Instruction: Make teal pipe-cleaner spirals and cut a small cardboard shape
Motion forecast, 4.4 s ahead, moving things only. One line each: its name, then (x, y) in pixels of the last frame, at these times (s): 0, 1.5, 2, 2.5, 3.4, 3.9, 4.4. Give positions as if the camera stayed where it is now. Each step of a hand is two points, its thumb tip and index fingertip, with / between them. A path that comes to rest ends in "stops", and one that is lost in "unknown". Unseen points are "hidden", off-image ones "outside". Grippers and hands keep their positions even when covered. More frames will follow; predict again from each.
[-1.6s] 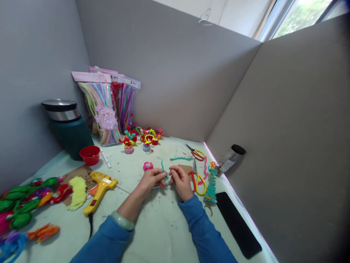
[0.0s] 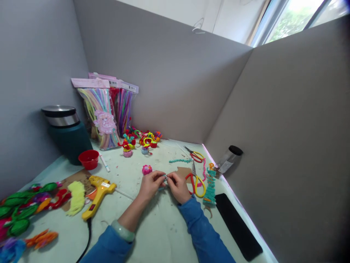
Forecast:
left hand: (167, 177)/(165, 175) (163, 176)/(161, 175) (165, 178)/(163, 178) (161, 181)/(164, 183) (165, 180)/(165, 179) (166, 182)/(167, 181) (164, 181)/(166, 183)

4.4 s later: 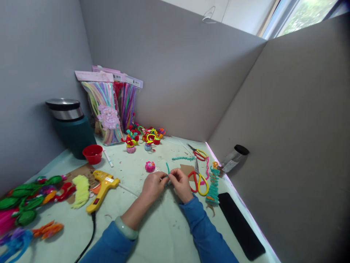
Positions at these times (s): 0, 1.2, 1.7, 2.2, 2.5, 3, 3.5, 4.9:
left hand: (167, 178)/(169, 180) (173, 179)/(171, 177) (170, 175)/(168, 172) (166, 172)/(164, 171) (167, 173)/(166, 171) (167, 174)/(167, 173) (167, 176)/(167, 175) (165, 177)/(169, 177)

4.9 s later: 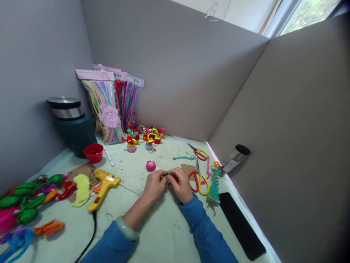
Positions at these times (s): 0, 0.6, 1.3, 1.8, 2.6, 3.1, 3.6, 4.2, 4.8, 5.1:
right hand: (170, 175)/(169, 175) (172, 175)/(174, 180) (172, 174)/(172, 179) (173, 172)/(174, 176) (174, 172)/(171, 172) (172, 173)/(171, 173) (170, 175)/(169, 176) (170, 175)/(172, 178) (170, 176)/(169, 178) (169, 179)/(168, 182)

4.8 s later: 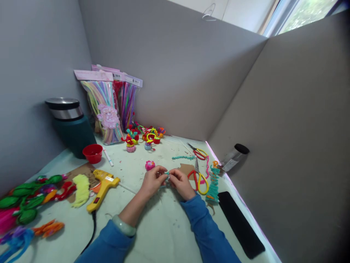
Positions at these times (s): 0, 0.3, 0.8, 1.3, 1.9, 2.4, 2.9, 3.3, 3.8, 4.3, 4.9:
right hand: (169, 175)/(169, 177) (168, 178)/(167, 182) (168, 176)/(168, 177) (169, 175)/(169, 177) (169, 175)/(170, 176) (169, 174)/(168, 174) (168, 177)/(165, 177) (170, 174)/(168, 177) (171, 174)/(169, 177) (171, 172)/(172, 174) (174, 171)/(173, 171)

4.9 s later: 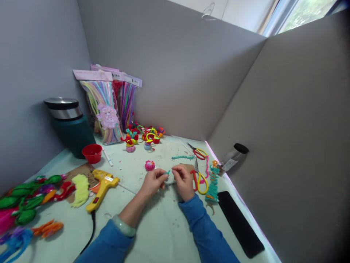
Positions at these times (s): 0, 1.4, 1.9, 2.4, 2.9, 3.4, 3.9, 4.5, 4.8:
right hand: (174, 171)/(172, 171) (168, 173)/(164, 170) (169, 173)/(168, 171) (171, 172)/(170, 171) (171, 174)/(169, 174) stops

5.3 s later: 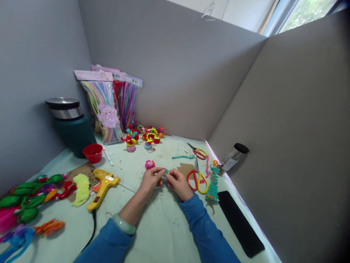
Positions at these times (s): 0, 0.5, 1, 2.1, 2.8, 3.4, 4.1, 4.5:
wavy teal pipe cleaner: (183, 157) (183, 157) (187, 159) (182, 164) (184, 165) (184, 164) (185, 166) (183, 167)
left hand: (167, 170)/(166, 171) (166, 173)/(166, 176) (162, 173)/(164, 173) (166, 171)/(164, 169) (170, 173)/(167, 172) (167, 173)/(166, 177) (167, 171)/(166, 177) (171, 181)/(171, 186)
right hand: (166, 175)/(168, 178) (171, 170)/(169, 175) (177, 159)/(173, 158) (171, 172)/(171, 177) (172, 169)/(172, 175) (171, 170)/(171, 175) (172, 170)/(170, 173) (178, 169)/(174, 174)

